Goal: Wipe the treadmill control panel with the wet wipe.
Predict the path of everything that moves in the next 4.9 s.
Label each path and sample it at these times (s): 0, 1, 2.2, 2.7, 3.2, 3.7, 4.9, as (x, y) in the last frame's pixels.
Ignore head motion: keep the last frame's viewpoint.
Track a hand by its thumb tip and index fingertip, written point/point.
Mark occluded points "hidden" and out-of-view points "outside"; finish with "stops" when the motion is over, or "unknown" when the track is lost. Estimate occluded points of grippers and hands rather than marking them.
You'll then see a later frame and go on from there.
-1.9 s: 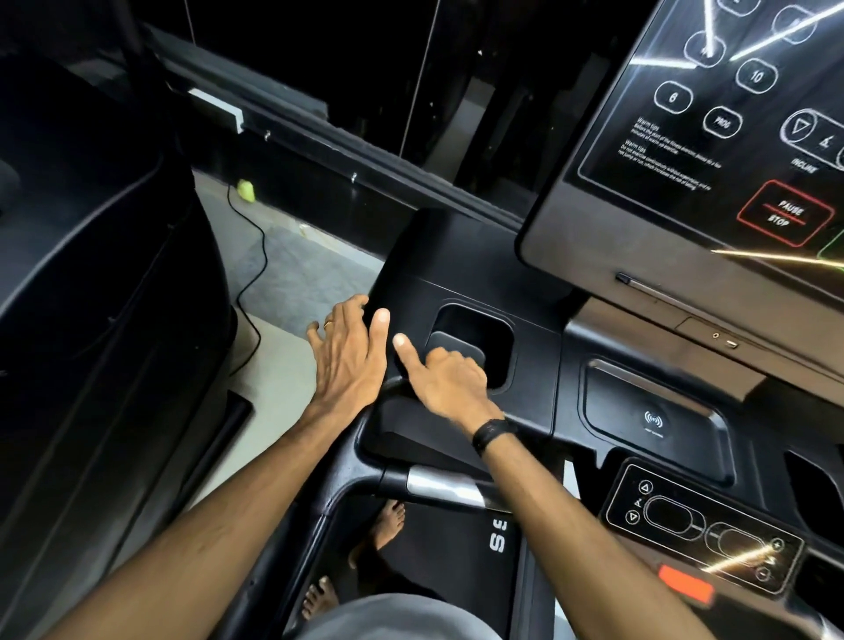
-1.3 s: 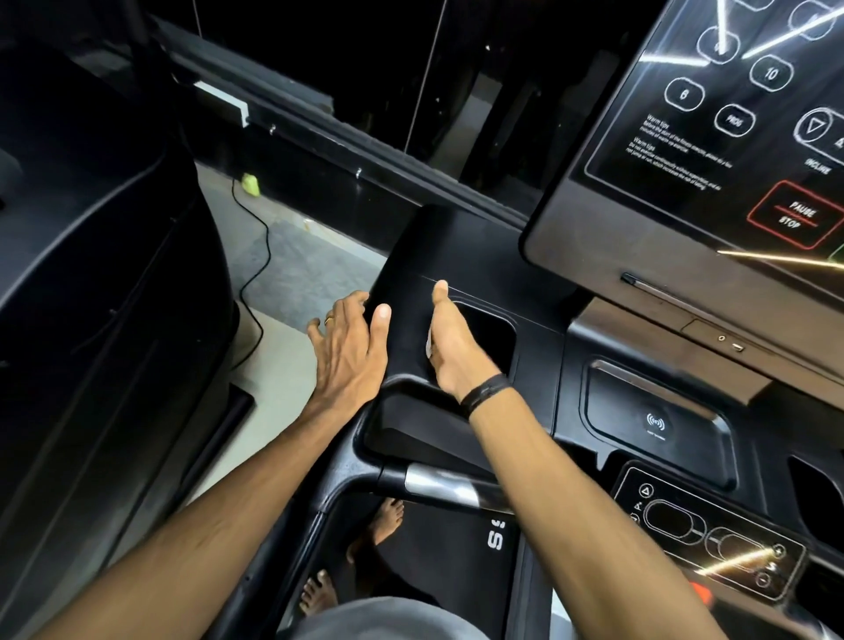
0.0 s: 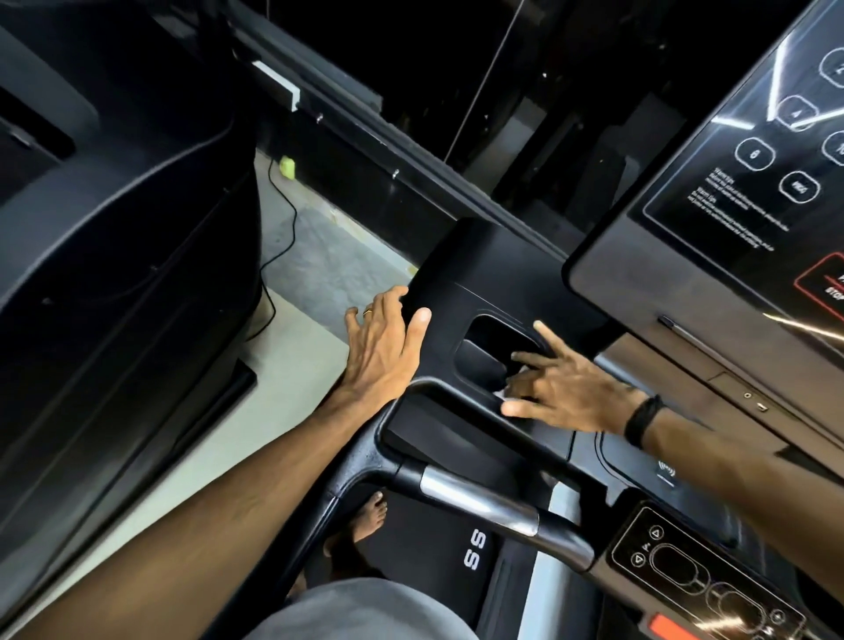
white wet wipe: (505, 391) (530, 367) (513, 360) (516, 363) (524, 381) (480, 361) hidden
right hand: (506, 399)/(507, 393) (528, 396)/(536, 367) (500, 353)/(494, 346) (516, 363)/(508, 361) (517, 378)/(516, 380) (472, 366)/(497, 396) (464, 371)/(465, 380)

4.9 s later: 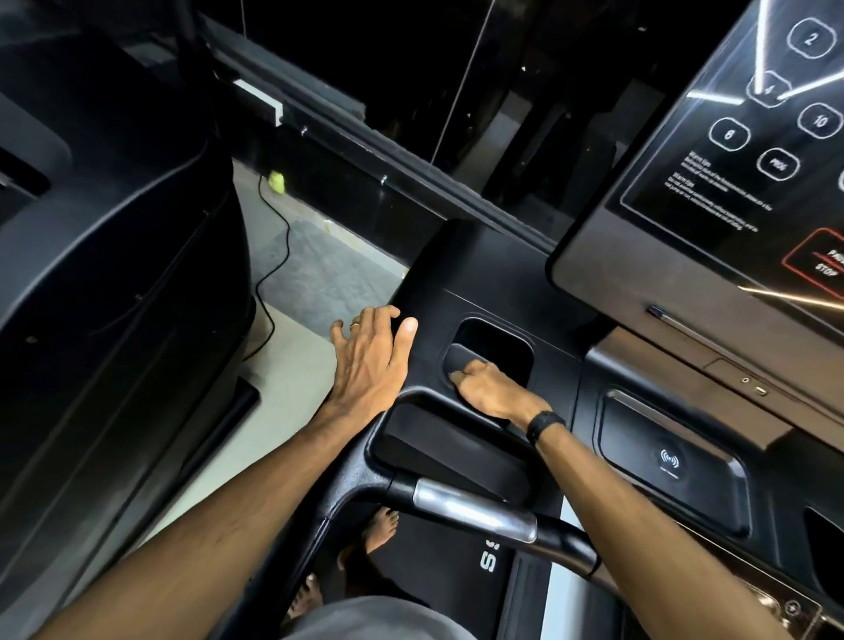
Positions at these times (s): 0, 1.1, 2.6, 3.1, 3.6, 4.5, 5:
white wet wipe: hidden (589, 381) (618, 368) (769, 456) (755, 455) (589, 409) (588, 440)
left hand: (405, 319)/(396, 319) (535, 385)/(520, 366) (598, 381)/(559, 358) (598, 389)/(561, 370) (601, 391)/(561, 370) (591, 371)/(556, 346) (593, 377)/(558, 353)
right hand: (453, 377)/(456, 386) (598, 422)/(581, 373) (612, 416)/(601, 357) (761, 485)/(749, 440) (742, 482)/(744, 446) (595, 428)/(563, 407) (616, 439)/(566, 433)

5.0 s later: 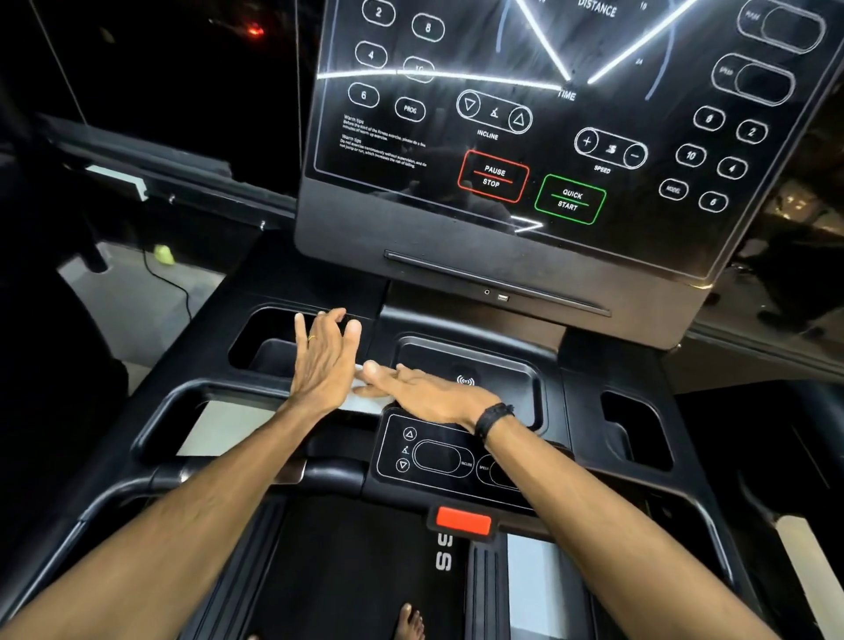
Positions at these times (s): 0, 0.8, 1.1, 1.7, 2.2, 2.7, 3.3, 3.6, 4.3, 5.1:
white wet wipe: (361, 380) (428, 409) (519, 430) (553, 416) (531, 372) (432, 358) (428, 399) (525, 421) (514, 398) (469, 395)
left hand: (353, 323)/(346, 316) (380, 328)/(360, 311) (397, 337)/(374, 319) (395, 333)/(371, 317) (390, 333)/(367, 319) (386, 332)/(367, 321) (380, 332)/(363, 322) (382, 332)/(365, 322) (385, 331)/(366, 322) (381, 326)/(356, 319)
right hand: (368, 367)/(356, 383) (464, 352)/(434, 409) (555, 369)/(523, 426) (553, 448)/(549, 404) (521, 408)/(523, 367) (432, 382)/(418, 351) (452, 405)/(427, 412) (544, 426)/(514, 424) (556, 441)/(505, 397) (495, 425)/(460, 393)

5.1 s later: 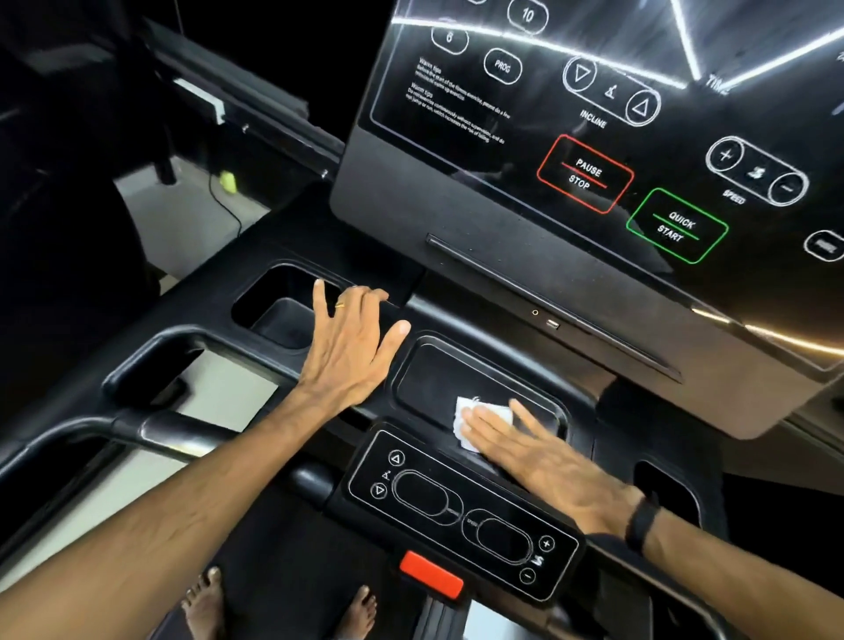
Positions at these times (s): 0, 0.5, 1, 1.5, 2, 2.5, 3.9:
white wet wipe: (477, 421) (429, 357) (423, 388) (455, 409) (549, 444) (588, 487) (603, 551)
left hand: (398, 318)/(375, 300) (387, 305)/(358, 291) (397, 308)/(367, 293) (407, 323)/(388, 311) (423, 385)/(427, 341) (424, 383)/(432, 333) (598, 434)/(576, 410)
right hand: (498, 463)/(468, 415) (432, 402)/(418, 348) (440, 435)/(412, 386) (461, 444)/(445, 406) (534, 488)/(549, 445) (568, 513)/(581, 490) (612, 564)/(605, 561)

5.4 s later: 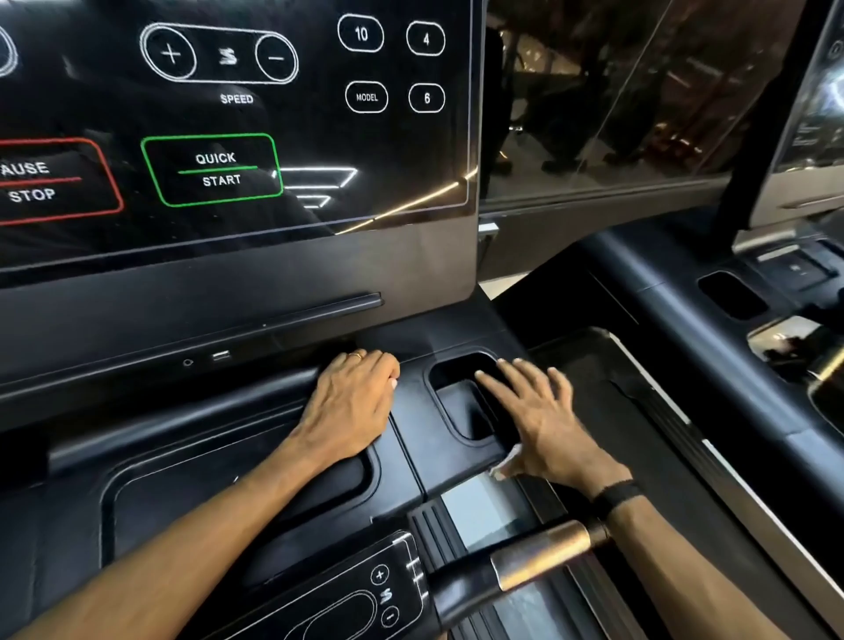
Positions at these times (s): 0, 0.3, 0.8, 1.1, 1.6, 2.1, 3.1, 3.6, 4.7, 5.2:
white wet wipe: (506, 461) (556, 453) (559, 459) (556, 420) (553, 422) (412, 480) (409, 366) (419, 344) (540, 361) (561, 384)
left hand: (388, 378)/(388, 380) (389, 379)/(389, 379) (400, 373)/(391, 377) (397, 375)/(392, 375) (399, 368)/(393, 373) (395, 369)/(390, 374) (377, 351)/(377, 369) (394, 364)/(389, 377) (416, 368)/(411, 376) (418, 367)/(408, 377)
right hand: (490, 481)/(481, 366) (527, 462)/(540, 357) (543, 452)/(546, 384) (555, 405)/(550, 386) (561, 421)/(554, 418) (423, 485)/(420, 483) (398, 405)/(398, 357) (423, 375)/(423, 332) (538, 365)/(533, 357) (542, 395)/(557, 387)

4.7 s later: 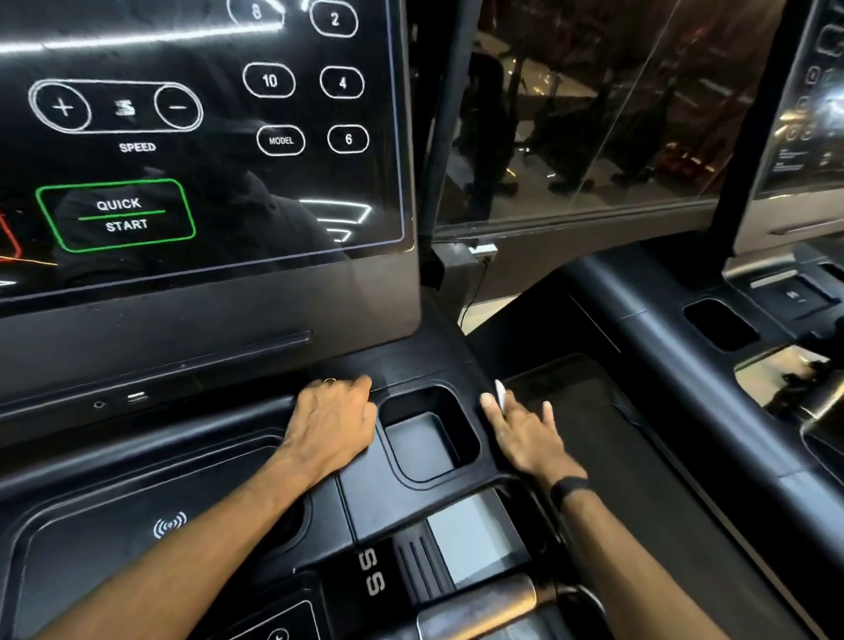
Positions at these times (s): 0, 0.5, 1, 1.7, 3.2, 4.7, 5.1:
white wet wipe: (501, 396) (519, 422) (504, 438) hidden (404, 469) (456, 438) (454, 433)
left hand: (363, 404)/(358, 412) (364, 404)/(357, 413) (367, 403)/(359, 413) (364, 404)/(358, 413) (355, 382)/(359, 390) (359, 377)/(359, 386) (359, 379)/(358, 382)
right hand: (491, 402)/(500, 390) (489, 436)/(522, 422) (456, 459)/(511, 444) (387, 543)/(436, 494) (346, 429)/(388, 459) (456, 472)/(473, 454) (459, 472)/(464, 453)

